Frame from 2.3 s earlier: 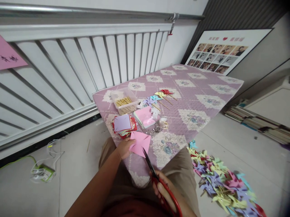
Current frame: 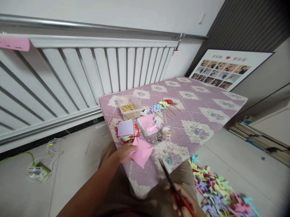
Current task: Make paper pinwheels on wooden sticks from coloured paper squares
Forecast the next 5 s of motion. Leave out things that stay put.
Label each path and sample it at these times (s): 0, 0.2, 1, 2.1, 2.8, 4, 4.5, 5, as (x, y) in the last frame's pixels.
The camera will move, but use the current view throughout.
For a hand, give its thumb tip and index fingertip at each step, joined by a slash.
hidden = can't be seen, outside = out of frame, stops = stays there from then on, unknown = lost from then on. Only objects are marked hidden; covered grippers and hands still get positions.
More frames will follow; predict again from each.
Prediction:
pink paper square: (141, 152) (148, 162) (154, 157) (143, 151) (139, 144) (140, 148) stops
red-handled scissors: (174, 190) (177, 170) (170, 162) hidden (153, 187) (155, 188) stops
left hand: (139, 148)/(139, 147) (145, 156)/(142, 158) unknown
right hand: (180, 205)/(166, 183) (172, 173)/(170, 159) (160, 158)/(164, 154) unknown

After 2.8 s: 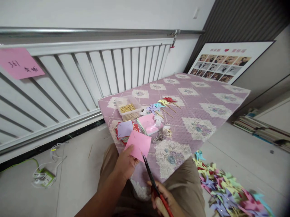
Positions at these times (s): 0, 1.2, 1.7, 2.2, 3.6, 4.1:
pink paper square: (138, 145) (139, 148) (141, 149) (141, 150) (143, 153) (143, 153)
left hand: (134, 145)/(134, 142) (137, 148)/(136, 146) (138, 149)/(137, 148) (139, 151)/(138, 150) (140, 153)/(141, 151) (140, 153)/(141, 150)
right hand: (155, 198)/(148, 184) (154, 203)/(147, 185) (152, 205)/(148, 181) (150, 198)/(150, 181) (154, 198)/(147, 185) (154, 198)/(147, 185)

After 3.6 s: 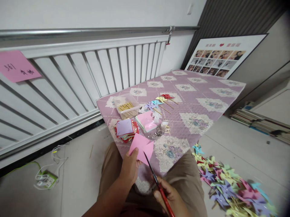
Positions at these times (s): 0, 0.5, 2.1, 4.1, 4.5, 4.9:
pink paper square: (141, 148) (141, 148) (142, 149) (145, 157) (153, 167) (159, 160)
red-handled scissors: (157, 183) (158, 183) (159, 185) hidden (171, 166) (177, 164)
left hand: (139, 148)/(140, 146) (139, 148)/(140, 146) (139, 149)/(140, 146) (141, 151)/(144, 149) (147, 155)/(153, 161) (147, 161)/(153, 158)

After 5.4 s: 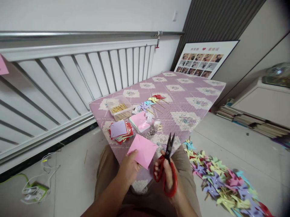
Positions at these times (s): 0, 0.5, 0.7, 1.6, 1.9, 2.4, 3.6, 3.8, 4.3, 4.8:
pink paper square: (143, 150) (135, 144) (135, 143) (137, 146) (137, 145) (138, 145) (133, 142) (136, 150) (145, 168) (152, 158)
red-handled scissors: (167, 161) (151, 178) (150, 178) (152, 180) (152, 179) (151, 179) (153, 181) (165, 171) (161, 166) (168, 161)
left hand: (139, 150)/(140, 146) (131, 144)/(131, 141) (131, 144)/(131, 141) (133, 146)/(133, 141) (133, 146)/(133, 141) (133, 147)/(132, 141) (129, 143)/(128, 139) (131, 147)/(133, 145) (141, 159)/(145, 162) (145, 162)/(146, 160)
right hand: (164, 159)/(161, 151) (154, 185)/(145, 176) (153, 186)/(144, 176) (150, 186)/(142, 177) (149, 186)/(142, 176) (150, 186)/(142, 176) (155, 191)/(146, 175) (163, 175)/(156, 165) (150, 167)/(150, 156) (157, 158)/(159, 152)

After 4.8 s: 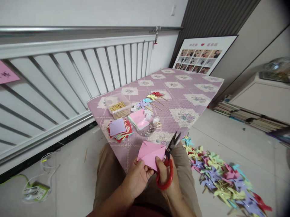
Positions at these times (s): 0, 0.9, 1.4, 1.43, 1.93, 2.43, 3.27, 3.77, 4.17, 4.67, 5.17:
pink paper square: (151, 155) (136, 143) (134, 140) (134, 140) (135, 142) (135, 142) (134, 142) (132, 141) (139, 146) stops
red-handled scissors: (167, 158) (159, 169) (147, 178) (147, 178) (148, 177) (147, 176) (147, 176) (160, 151) (167, 138) (172, 126) (168, 131)
left hand: (145, 160)/(146, 157) (135, 146)/(133, 147) (131, 144)/(129, 145) (132, 144)/(129, 145) (133, 146)/(131, 147) (133, 146)/(130, 147) (133, 147)/(131, 147) (132, 145)/(130, 146) (136, 147)/(134, 147) stops
right hand: (157, 155)/(159, 149) (161, 174)/(152, 162) (147, 183)/(140, 174) (147, 183)/(140, 174) (145, 184)/(140, 173) (145, 181)/(140, 173) (142, 183)/(138, 173) unknown

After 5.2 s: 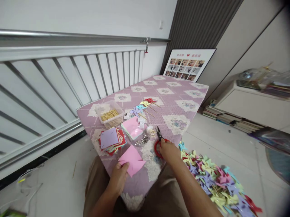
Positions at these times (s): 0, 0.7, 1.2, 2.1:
left hand: (130, 161)/(129, 161) (126, 160)/(125, 158) (126, 159)/(127, 155) (130, 160)/(129, 159)
right hand: (161, 145)/(161, 142) (136, 172)/(134, 166) (134, 169)/(132, 169) (133, 165)/(133, 170)

